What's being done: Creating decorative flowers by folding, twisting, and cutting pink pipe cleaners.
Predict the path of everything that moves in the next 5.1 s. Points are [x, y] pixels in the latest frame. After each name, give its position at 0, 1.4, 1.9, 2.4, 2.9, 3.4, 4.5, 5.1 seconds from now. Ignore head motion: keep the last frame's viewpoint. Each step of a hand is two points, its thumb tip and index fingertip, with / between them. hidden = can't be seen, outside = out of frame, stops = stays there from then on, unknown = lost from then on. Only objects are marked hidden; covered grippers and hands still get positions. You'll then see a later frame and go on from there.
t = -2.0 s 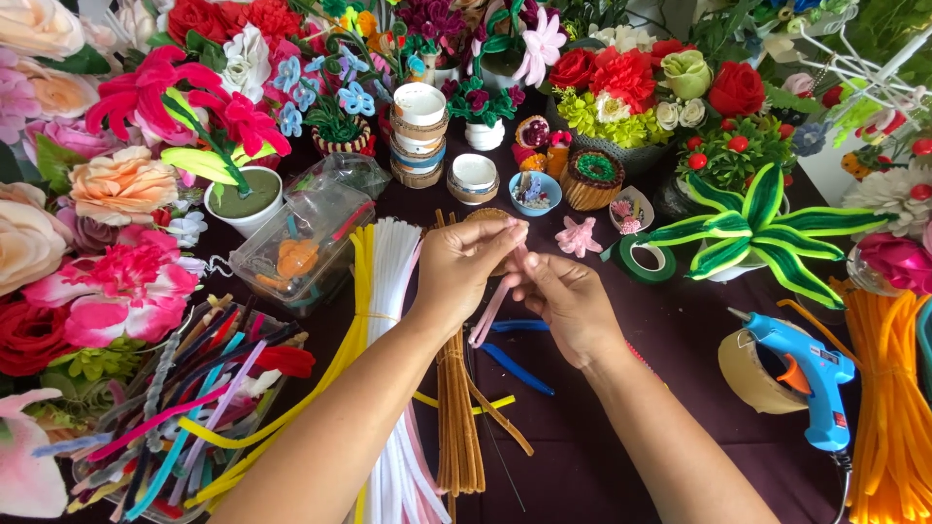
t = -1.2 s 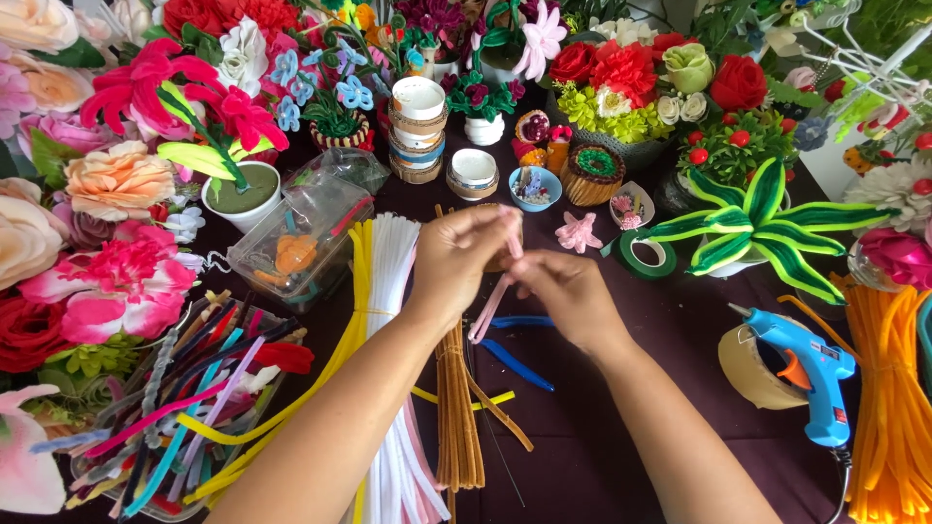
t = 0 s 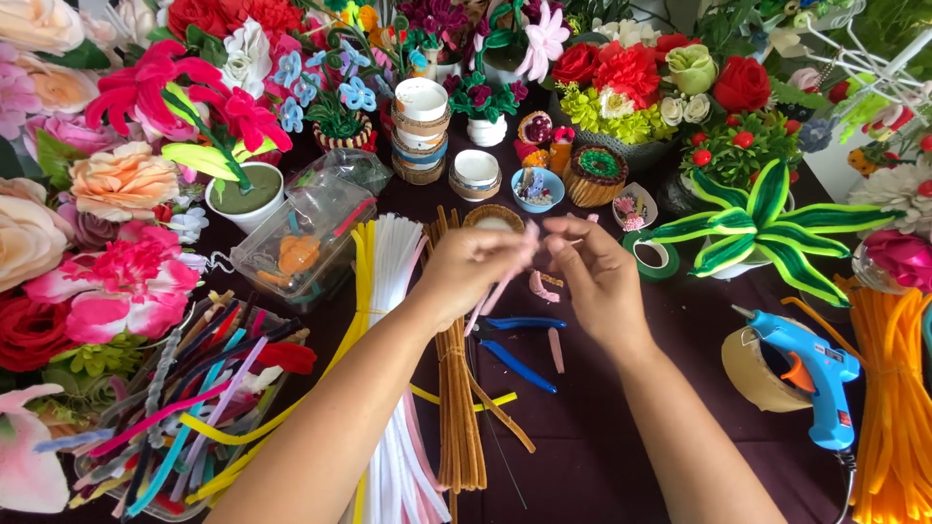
bunch of pink pipe cleaner pieces: [511, 265] [508, 254] [527, 241] [528, 241] [522, 245] [496, 235] [517, 258] [532, 239]
left hand: [532, 248]/[538, 239] [523, 243]/[521, 219] [529, 240]/[530, 220] [530, 233]/[532, 218] [523, 228]/[527, 219] [498, 210]/[500, 201] [523, 227]/[522, 216] [539, 241]/[541, 228]
right hand: [550, 245]/[541, 229] [511, 279]/[503, 274] [527, 254]/[524, 262] [522, 255]/[522, 262] [520, 257]/[511, 271] [498, 282]/[494, 284] [523, 279]/[510, 273] [526, 256]/[529, 262]

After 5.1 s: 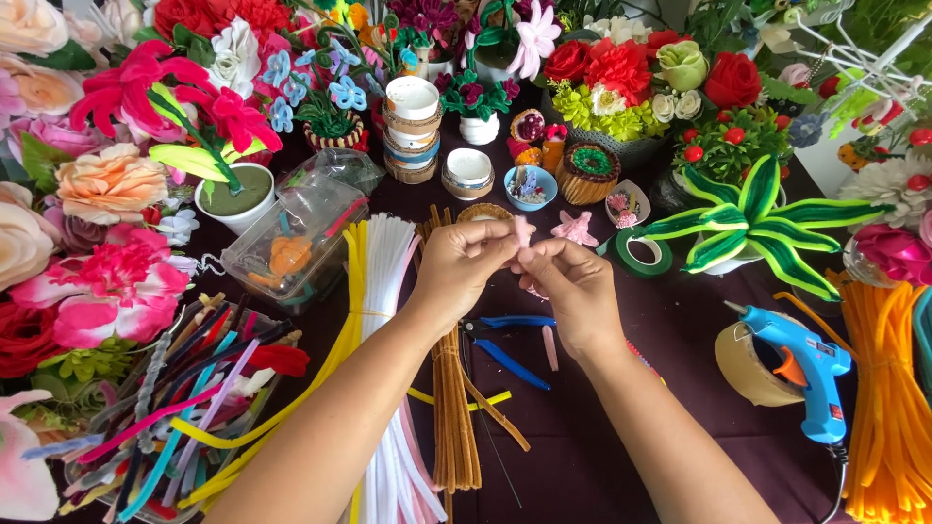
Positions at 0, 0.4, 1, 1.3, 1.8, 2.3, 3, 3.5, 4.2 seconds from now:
left hand: [530, 239]/[532, 226] [523, 230]/[530, 222] [515, 220]/[521, 214] [517, 224]/[519, 216] [519, 230]/[520, 223] [509, 220]/[507, 212] [512, 226]/[511, 216] [510, 226]/[505, 210] [520, 238]/[521, 218]
right hand: [517, 254]/[521, 260] [523, 252]/[529, 256] [519, 249]/[510, 264] [519, 252]/[511, 262] [507, 258]/[516, 250] [521, 262]/[517, 250] [539, 249]/[531, 253] [520, 274]/[515, 257] [517, 269]/[516, 259]

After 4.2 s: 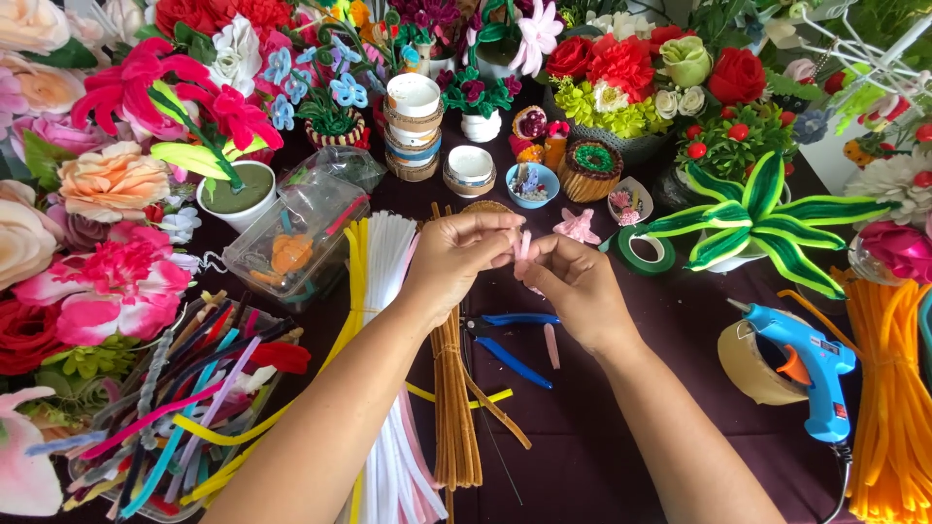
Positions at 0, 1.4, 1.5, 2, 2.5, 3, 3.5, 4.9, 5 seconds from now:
bunch of pink pipe cleaner pieces: [521, 250] [513, 247] [514, 249] [526, 252] [635, 218] [601, 218] [526, 242] [504, 244] [506, 246]
short pink pipe cleaner piece: [550, 345] [550, 345] [550, 345] [550, 345] [553, 347] [545, 261] [523, 275] hidden hidden
left hand: [520, 235]/[521, 215] [502, 231]/[507, 198] [505, 232]/[508, 199] [513, 247]/[518, 214] [547, 340]/[564, 344] [544, 266]/[547, 260] [508, 244]/[524, 228] [511, 246]/[509, 240] [512, 249]/[509, 241]
right hand: [518, 266]/[517, 257] [527, 263]/[524, 257] [529, 261]/[526, 255] [520, 253]/[521, 260] [661, 204]/[646, 193] [615, 211]/[610, 188] [520, 249]/[516, 235] [521, 266]/[519, 260] [520, 265]/[520, 260]

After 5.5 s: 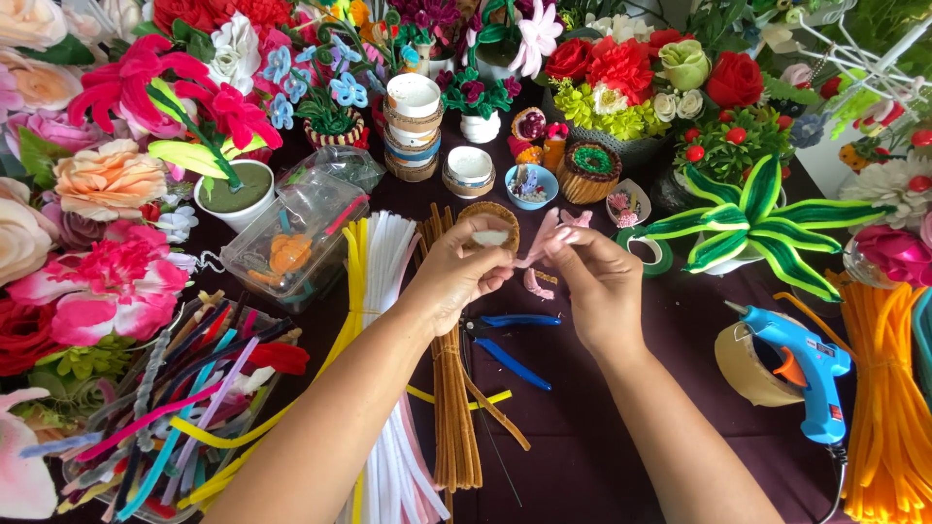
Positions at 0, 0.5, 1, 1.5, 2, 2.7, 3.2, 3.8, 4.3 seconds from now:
left hand: [511, 258]/[506, 228] [541, 256]/[550, 258] [537, 260]/[550, 236] [533, 255]/[551, 259] [547, 253]/[564, 251] [532, 262]/[555, 256] [542, 257]/[556, 270] [539, 256]/[549, 271] [525, 254]/[534, 271]
right hand: [546, 242]/[548, 244] [542, 240]/[546, 247] [536, 239]/[546, 248] [560, 226]/[562, 232] [552, 241]/[558, 244] [558, 234]/[558, 240] [552, 236]/[558, 246] [562, 228]/[571, 242] [543, 254]/[538, 244]

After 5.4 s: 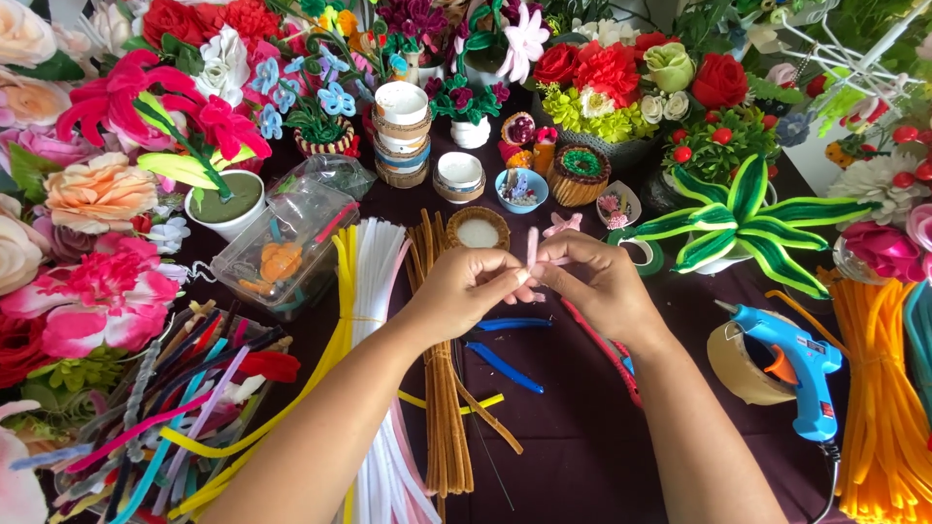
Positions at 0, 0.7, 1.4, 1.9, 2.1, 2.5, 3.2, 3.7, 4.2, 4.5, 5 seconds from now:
bunch of pink pipe cleaner pieces: [532, 255] [531, 238] [548, 277] [535, 244] [541, 239] [529, 260] [512, 278] [509, 267] [502, 264] [513, 262] [520, 271]
left hand: [528, 277]/[535, 291] [515, 261]/[519, 269] [525, 287]/[534, 306] [528, 271]/[516, 286] [523, 263]/[521, 262] [523, 267]/[529, 263] [520, 271]/[516, 282] [509, 239]/[515, 243] [509, 251]/[513, 248] [513, 248]/[511, 236] [517, 264]/[519, 259]
right hand: [530, 274]/[531, 274] [528, 251]/[525, 245] [535, 283]/[530, 274] [527, 265]/[529, 267] [532, 258]/[531, 261] [533, 271]/[534, 266] [520, 268]/[517, 268] [516, 255]/[517, 257] [515, 250]/[517, 252] [515, 247]/[515, 248] [525, 260]/[525, 247]

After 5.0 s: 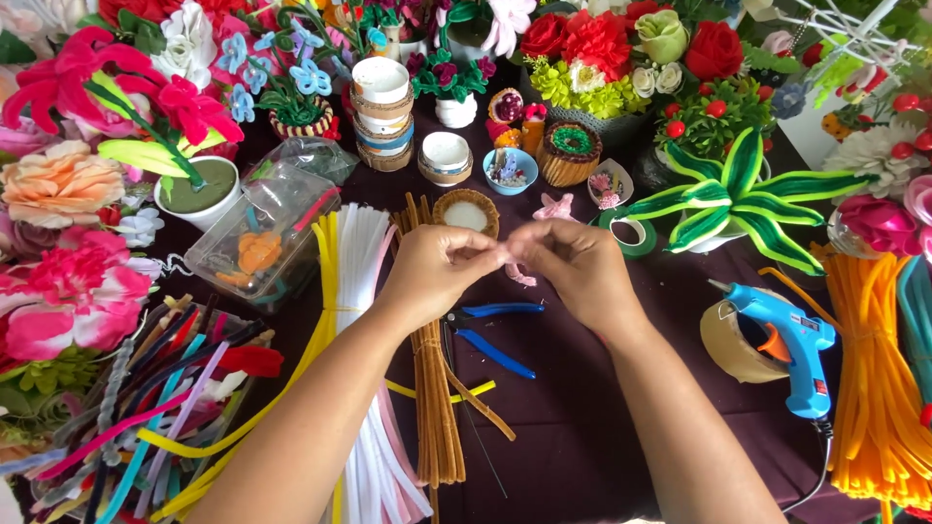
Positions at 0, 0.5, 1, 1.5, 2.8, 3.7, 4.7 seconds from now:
bunch of pink pipe cleaner pieces: [508, 256] [508, 232] [505, 230] [506, 234] [503, 264] [510, 262] [494, 290]
left hand: [505, 249]/[507, 244] [514, 248]/[513, 240] [506, 245]/[506, 235] [503, 254]/[508, 236] [509, 282]/[500, 228] [507, 269]/[516, 255] [498, 295]/[503, 304]
right hand: [513, 244]/[513, 231] [511, 227]/[514, 229] [520, 230]/[521, 229] [509, 233]/[511, 231] [501, 256]/[505, 244] [500, 256]/[504, 249] [500, 286]/[489, 282]

